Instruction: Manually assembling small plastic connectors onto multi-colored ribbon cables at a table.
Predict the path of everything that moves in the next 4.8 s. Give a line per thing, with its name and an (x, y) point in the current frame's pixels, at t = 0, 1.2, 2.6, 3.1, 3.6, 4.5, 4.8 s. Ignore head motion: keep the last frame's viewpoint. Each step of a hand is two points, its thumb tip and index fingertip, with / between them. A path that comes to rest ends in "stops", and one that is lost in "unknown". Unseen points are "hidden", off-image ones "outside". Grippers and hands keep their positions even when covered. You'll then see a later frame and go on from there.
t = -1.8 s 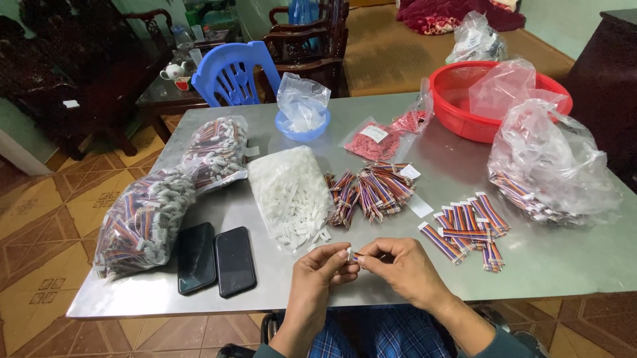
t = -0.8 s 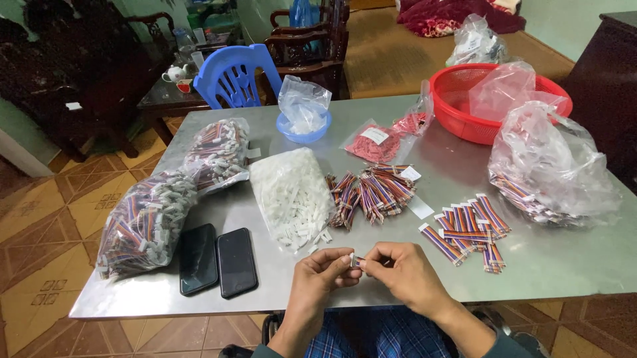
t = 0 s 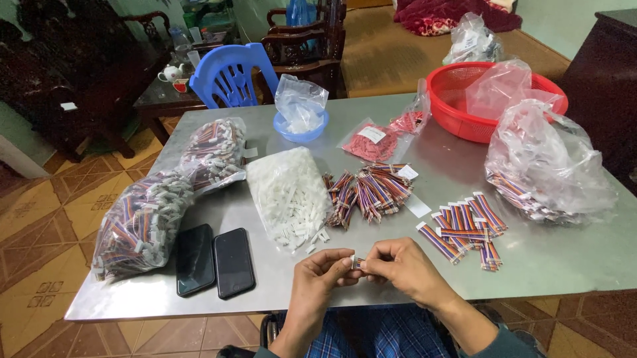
right hand: (361, 264)/(367, 276) (358, 262)/(363, 271) (358, 261)/(362, 270) (358, 258)/(360, 263) (357, 259)/(359, 264) (354, 261)/(355, 266) (350, 263)/(354, 271)

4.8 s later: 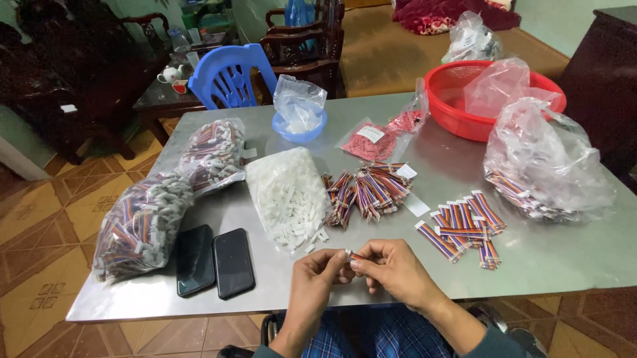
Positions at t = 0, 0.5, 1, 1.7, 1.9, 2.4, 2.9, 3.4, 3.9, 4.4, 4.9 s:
multi-colored ribbon cable: (360, 258) (361, 256) (363, 256) (381, 247) (432, 231) (436, 224) (437, 234) stops
small white plastic connector: (348, 255) (349, 253) (353, 250) (371, 242) (415, 227) (418, 217) stops
multi-colored ribbon cable: hidden hidden hidden hidden hidden (347, 208) (349, 231) (349, 246) (358, 264) (356, 281) (360, 291)
left hand: (347, 251)/(354, 262) (347, 250)/(355, 260) (348, 247)/(353, 261) (368, 244)/(368, 247) (375, 224)/(381, 211) (344, 217)/(346, 213) (351, 245)/(343, 231) (352, 263)/(337, 242) (359, 282)/(339, 246) (351, 263)/(350, 260) (357, 269)/(352, 270)
right hand: (349, 262)/(353, 270) (351, 257)/(352, 263) (351, 259)/(355, 263) (371, 252)/(370, 255) (417, 234)/(423, 227) (422, 220)/(424, 222) (362, 238)/(359, 236) (345, 261)/(340, 264) (349, 259)/(361, 266) (344, 271)/(358, 282) (348, 284)/(362, 288)

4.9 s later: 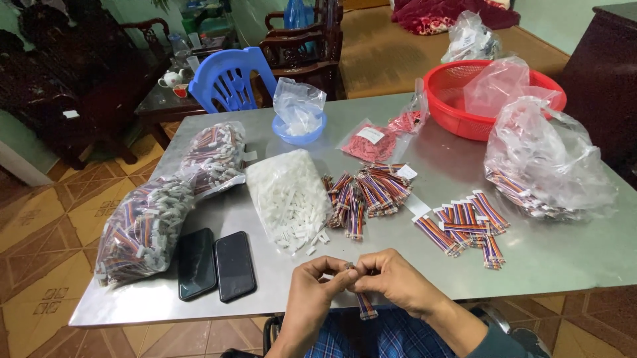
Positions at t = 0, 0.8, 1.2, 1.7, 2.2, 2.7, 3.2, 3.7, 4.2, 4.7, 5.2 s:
multi-colored ribbon cable: (361, 293) (355, 270) (362, 259) (364, 254) (365, 254) (363, 254) (352, 248) (352, 249) (355, 250) stops
left hand: (358, 271)/(353, 272) (341, 261)/(342, 259) (312, 253)/(310, 253) (341, 251)/(345, 251) (346, 250)/(350, 243) (343, 250)/(349, 245) (332, 244)/(337, 237) (334, 248)/(339, 240) (337, 249)/(340, 243) stops
right hand: (349, 286)/(363, 290) (344, 265)/(344, 274) (355, 257)/(357, 265) (356, 254)/(354, 261) (357, 254)/(355, 262) (356, 256)/(356, 264) (342, 247)/(346, 259) (343, 247)/(348, 257) (344, 250)/(350, 260) (343, 250)/(351, 262) (344, 255)/(349, 266)

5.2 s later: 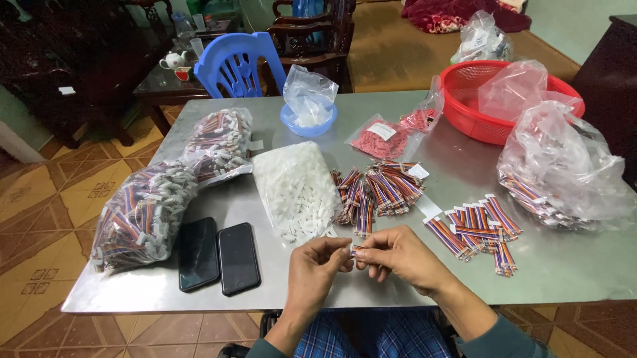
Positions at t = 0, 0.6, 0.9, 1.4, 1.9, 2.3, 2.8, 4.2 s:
left hand: (348, 249)/(352, 243) (346, 249)/(351, 243) (345, 242)/(352, 244) (345, 242)/(351, 252) (344, 241)/(348, 256) (345, 241)/(348, 255) (354, 244)/(360, 258) (357, 270)/(358, 284)
right hand: (355, 254)/(359, 265) (353, 253)/(353, 263) (352, 250)/(355, 263) (349, 249)/(350, 257) (351, 246)/(350, 252) (348, 253)/(353, 258) (357, 257)/(356, 262) (349, 267)/(355, 272)

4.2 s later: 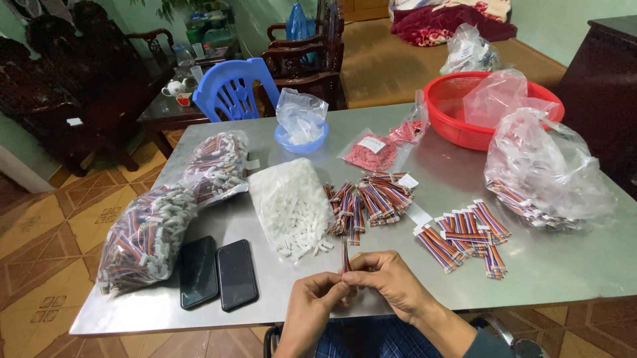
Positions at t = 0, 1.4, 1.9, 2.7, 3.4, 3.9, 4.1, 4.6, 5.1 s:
multi-colored ribbon cable: (346, 265) (355, 279) (355, 290) (352, 279) (366, 258) (364, 258) (360, 260) (358, 264) (360, 268)
left hand: (351, 280)/(353, 294) (340, 266)/(346, 264) (349, 269)/(347, 274) (339, 268)/(338, 275) (330, 243)/(326, 245) (336, 261)/(338, 260) (342, 264)/(339, 260) (338, 259)/(345, 248) (340, 260)/(347, 252)
right hand: (342, 277)/(348, 282) (345, 271)/(358, 281) (341, 282)/(354, 292) (340, 282)/(340, 288) (360, 258)/(361, 265) (358, 258)/(359, 267) (354, 261)/(359, 272) (354, 265)/(352, 272) (352, 267)/(350, 276)

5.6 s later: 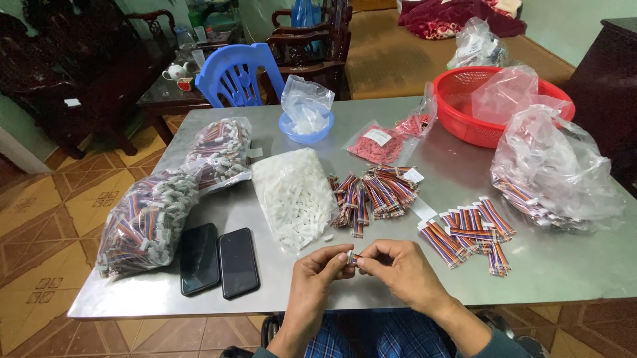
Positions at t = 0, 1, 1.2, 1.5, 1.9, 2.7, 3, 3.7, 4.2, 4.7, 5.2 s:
multi-colored ribbon cable: (363, 261) (366, 264) (368, 265) (367, 264) (367, 261) (369, 263) (367, 264) (362, 260) (360, 258) (366, 255) (424, 235)
small white plastic connector: (349, 258) (352, 262) (355, 263) (354, 263) (354, 261) (352, 261) (351, 262) (350, 258) (350, 255) (355, 249) (406, 233)
left hand: (346, 254)/(353, 247) (350, 263)/(354, 252) (353, 264)/(357, 252) (351, 262)/(356, 252) (351, 262)/(356, 252) (346, 262)/(354, 253) (349, 261)/(354, 253) (347, 254)/(355, 267) (346, 251)/(350, 267) (351, 249)/(358, 260) (371, 237)/(348, 235)
right hand: (357, 260)/(358, 270) (358, 264)/(360, 275) (359, 264)/(363, 271) (357, 263)/(367, 276) (357, 265)/(364, 275) (354, 268)/(359, 273) (353, 266)/(358, 274) (352, 260)/(353, 266) (349, 262)/(351, 266) (354, 259)/(354, 265) (408, 235)/(414, 238)

